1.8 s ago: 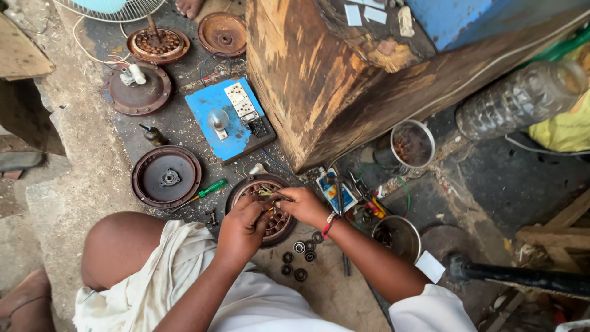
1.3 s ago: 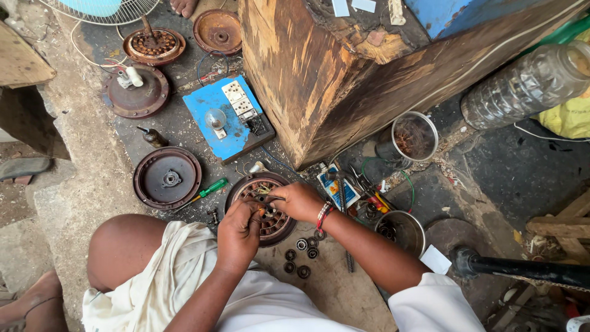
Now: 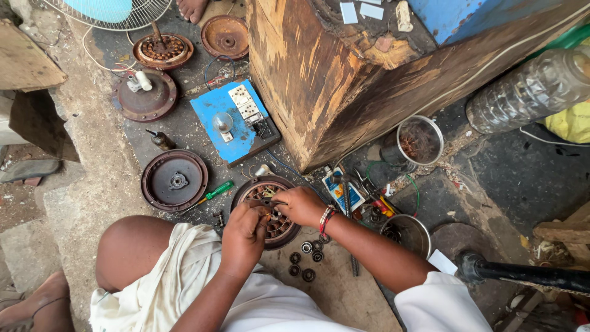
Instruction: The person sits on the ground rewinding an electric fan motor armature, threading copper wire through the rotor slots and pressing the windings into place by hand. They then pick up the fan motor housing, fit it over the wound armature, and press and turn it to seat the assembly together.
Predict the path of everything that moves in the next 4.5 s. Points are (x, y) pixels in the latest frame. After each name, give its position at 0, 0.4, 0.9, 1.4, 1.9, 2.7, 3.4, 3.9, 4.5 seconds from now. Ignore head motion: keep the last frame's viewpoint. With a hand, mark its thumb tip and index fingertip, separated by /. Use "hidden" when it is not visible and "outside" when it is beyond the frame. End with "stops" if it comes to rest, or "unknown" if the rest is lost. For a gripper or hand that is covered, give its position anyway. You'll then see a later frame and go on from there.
copper-wound fan motor armature in round casing: (265, 212) (266, 212) (266, 211) (271, 210) (278, 205) (277, 212) (278, 220) (275, 220) (267, 211)
left hand: (266, 218)/(266, 212) (272, 232)/(276, 213) (267, 224)/(273, 205) (248, 201)/(247, 196) (254, 212)/(242, 208) (266, 205)/(259, 190) (267, 211)/(256, 202) (264, 227)/(244, 214) (254, 228)/(254, 219)
right hand: (275, 208)/(273, 200) (275, 207)/(274, 203) (274, 204)/(275, 200) (283, 199)/(277, 190) (317, 190)/(316, 182) (292, 218)/(291, 199) (286, 230)/(286, 217) (286, 231)/(290, 217) (335, 210)/(331, 197)

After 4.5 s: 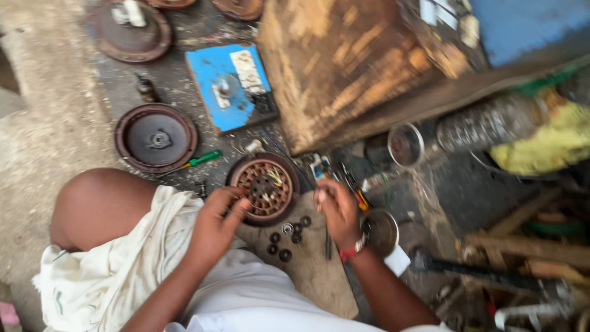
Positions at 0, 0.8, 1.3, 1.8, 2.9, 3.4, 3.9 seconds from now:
left hand: (245, 202)/(243, 193) (240, 173)/(216, 154) (245, 183)/(226, 165) (243, 182)/(226, 166) (242, 183)/(226, 171) stops
right hand: (322, 196)/(320, 183) (303, 186)/(304, 167) (275, 181)/(272, 172) (276, 182)/(276, 163) (272, 182)/(267, 172) (261, 179)/(276, 170) (268, 181)/(270, 174)

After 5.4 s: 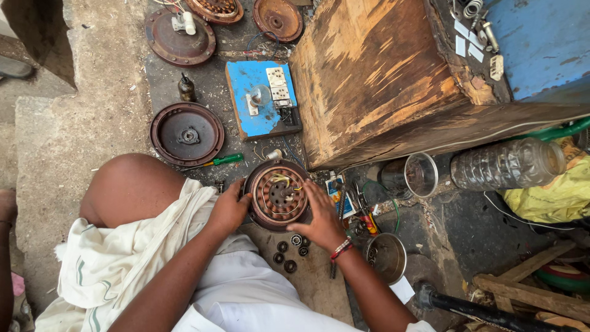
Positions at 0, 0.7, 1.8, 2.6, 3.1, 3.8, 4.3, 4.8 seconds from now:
dark brown round motor housing cover: (187, 135) (187, 135) (187, 135) (188, 140) (192, 121) (311, 157) (315, 196) (359, 219)
left hand: (257, 186)/(247, 166) (253, 189)/(251, 173) (265, 185)/(235, 164) (215, 156)/(211, 151) (201, 132)/(192, 126) (268, 167)/(268, 155) (291, 192)/(295, 192) (279, 194)/(279, 169)
right hand: (288, 227)/(306, 180) (276, 230)/(304, 189) (285, 214)/(304, 169) (319, 207)/(325, 194) (327, 194)/(332, 181) (358, 160)/(343, 139) (353, 182)/(332, 172) (377, 196)/(361, 192)

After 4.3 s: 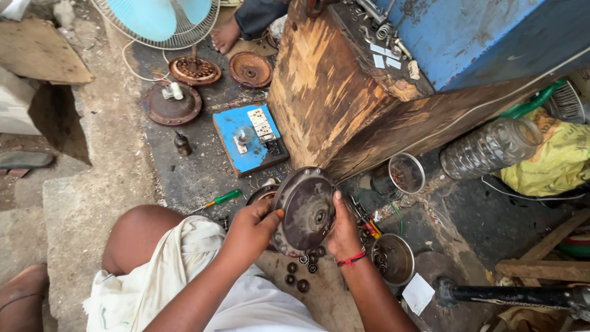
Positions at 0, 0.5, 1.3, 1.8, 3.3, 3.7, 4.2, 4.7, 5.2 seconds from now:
copper-wound fan motor armature in round casing: (265, 201) (265, 201) (265, 201) (265, 201) (278, 219) stops
dark brown round motor housing cover: (304, 211) (354, 226) (324, 274) (321, 275) (317, 266) stops
left hand: (282, 212)/(287, 211) (274, 217)/(270, 195) (278, 222)/(278, 213) (273, 224)/(274, 220) (266, 223)/(269, 209) (264, 225)/(267, 213) (261, 231)/(265, 216) (250, 217)/(248, 213) (270, 231)/(267, 223)
right hand: (340, 192)/(321, 189) (369, 202)/(352, 201) (333, 233)/(331, 246) (323, 239)/(330, 246) (279, 228)/(277, 214) (268, 230)/(271, 213) (268, 228)/(269, 215) (323, 221)/(324, 209) (300, 217)/(299, 203)

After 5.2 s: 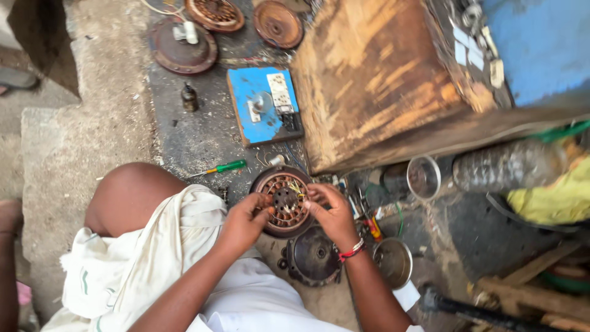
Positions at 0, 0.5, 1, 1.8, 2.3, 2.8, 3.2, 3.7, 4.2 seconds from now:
left hand: (271, 211)/(269, 201) (299, 207)/(298, 192) (300, 203)/(299, 190) (293, 192)/(295, 187) (291, 200)/(292, 191) (289, 200)/(291, 190) (285, 203)/(290, 194) (278, 210)/(283, 199) (277, 207)/(284, 199)
right hand: (307, 203)/(309, 188) (307, 197)/(308, 193) (309, 197)/(308, 194) (304, 196)/(303, 192) (303, 194)/(305, 191) (301, 197)/(301, 192) (290, 208)/(291, 192) (282, 201)/(283, 191) (279, 201)/(280, 192)

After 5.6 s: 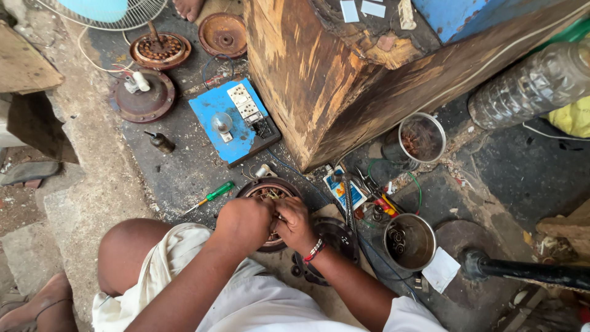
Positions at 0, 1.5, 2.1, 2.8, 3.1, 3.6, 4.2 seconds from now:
dark brown round motor housing cover: (326, 249) (326, 249) (326, 249) (330, 247) (333, 246) (333, 255) (348, 226)
left hand: (268, 221)/(263, 213) (259, 219)/(261, 231) (263, 215)/(269, 225) (183, 253)/(198, 253) (187, 258)/(203, 259) (264, 218)/(268, 206) (289, 203)/(295, 193)
right hand: (267, 219)/(268, 203) (277, 214)/(271, 211) (280, 212)/(272, 209) (328, 236)/(338, 206) (331, 234)/(344, 201) (343, 223)/(343, 218) (380, 195)/(377, 188)

